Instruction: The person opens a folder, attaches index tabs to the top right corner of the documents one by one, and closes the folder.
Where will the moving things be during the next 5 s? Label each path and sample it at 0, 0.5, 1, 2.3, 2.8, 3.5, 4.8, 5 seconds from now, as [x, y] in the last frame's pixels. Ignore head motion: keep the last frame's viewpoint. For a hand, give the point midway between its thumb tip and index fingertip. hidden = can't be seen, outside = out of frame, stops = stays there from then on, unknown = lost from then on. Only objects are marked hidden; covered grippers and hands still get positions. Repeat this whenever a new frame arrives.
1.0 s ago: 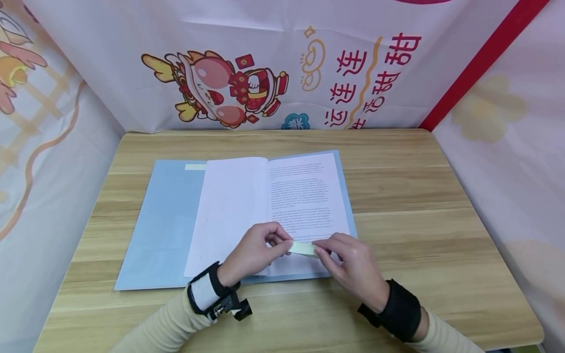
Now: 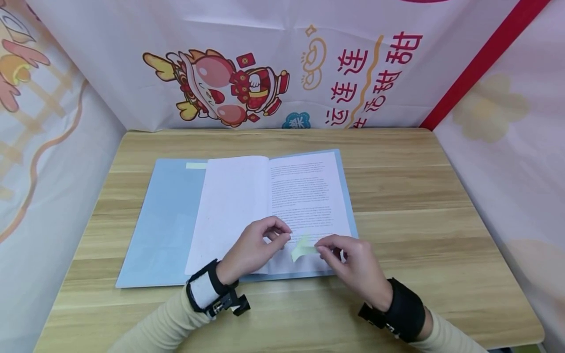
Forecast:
pad of pale green index tabs: [306, 244] [305, 253] [305, 258] [300, 260] [300, 259] [301, 261] [315, 296] [313, 297]
pale green index tab: [304, 251] [303, 256] [310, 254] [322, 248] [325, 247] [333, 239] [330, 235] [330, 235]
left hand: [287, 236] [298, 247] [296, 256] [293, 261] [293, 260] [294, 261] [299, 297] [297, 299]
right hand: [313, 249] [313, 252] [315, 250] [330, 241] [335, 238] [342, 234] [337, 231] [337, 230]

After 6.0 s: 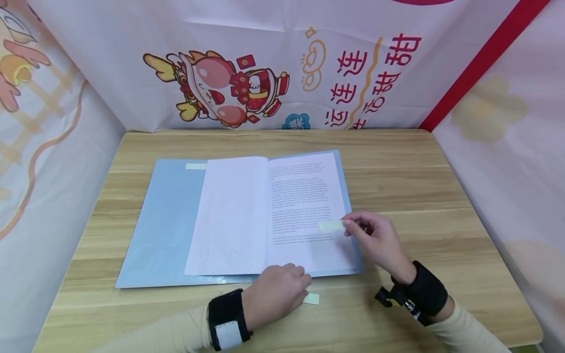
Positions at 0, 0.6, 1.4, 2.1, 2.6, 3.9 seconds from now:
pale green index tab: [332, 226] [339, 197] [345, 160] [338, 164] [334, 168] [335, 169]
left hand: [302, 288] [294, 217] [310, 162] [315, 180] [317, 184] [323, 179]
right hand: [339, 222] [346, 195] [349, 158] [343, 164] [339, 167] [338, 168]

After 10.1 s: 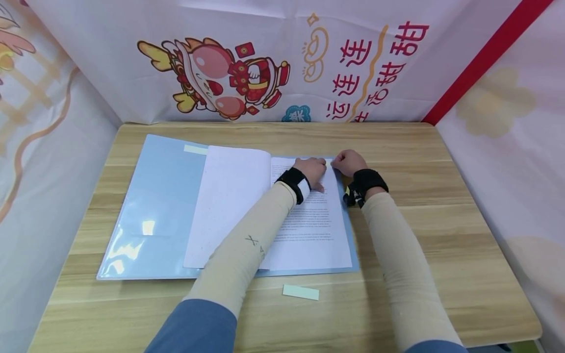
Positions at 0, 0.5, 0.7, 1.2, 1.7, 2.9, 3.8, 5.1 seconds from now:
pale green index tab: [329, 164] [330, 164] [330, 164] [330, 164] [330, 164] [331, 154] [344, 150] [344, 150]
left hand: [319, 182] [320, 181] [320, 181] [320, 182] [319, 182] [271, 160] [179, 208] unknown
right hand: [331, 164] [331, 164] [331, 165] [331, 165] [332, 163] [332, 157] [268, 214] [191, 268]

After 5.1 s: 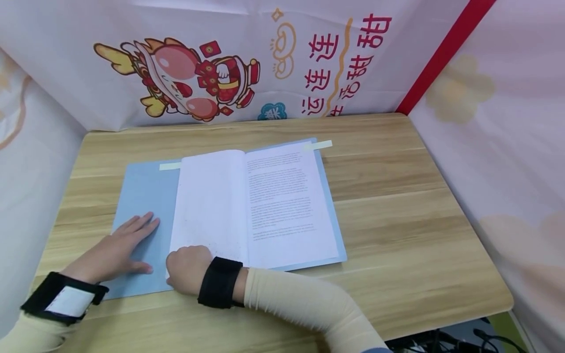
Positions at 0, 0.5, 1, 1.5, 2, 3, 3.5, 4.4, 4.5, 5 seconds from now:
white printed sheet with index tab: [210, 211] [210, 210] [211, 210] [210, 210] [208, 209] [211, 197] [226, 187] [276, 198] [277, 199] [279, 204]
right hand: [169, 277] [171, 275] [174, 271] [174, 273] [170, 269] [210, 265] [255, 262] [313, 255] [316, 255] [330, 253]

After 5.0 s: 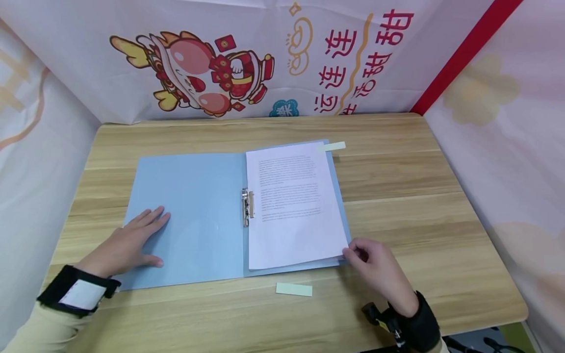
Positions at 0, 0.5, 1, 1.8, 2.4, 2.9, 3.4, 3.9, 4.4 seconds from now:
right hand: [341, 255] [343, 261] [341, 262] [337, 262] [336, 252] [319, 230] [280, 206] [258, 197] [246, 201]

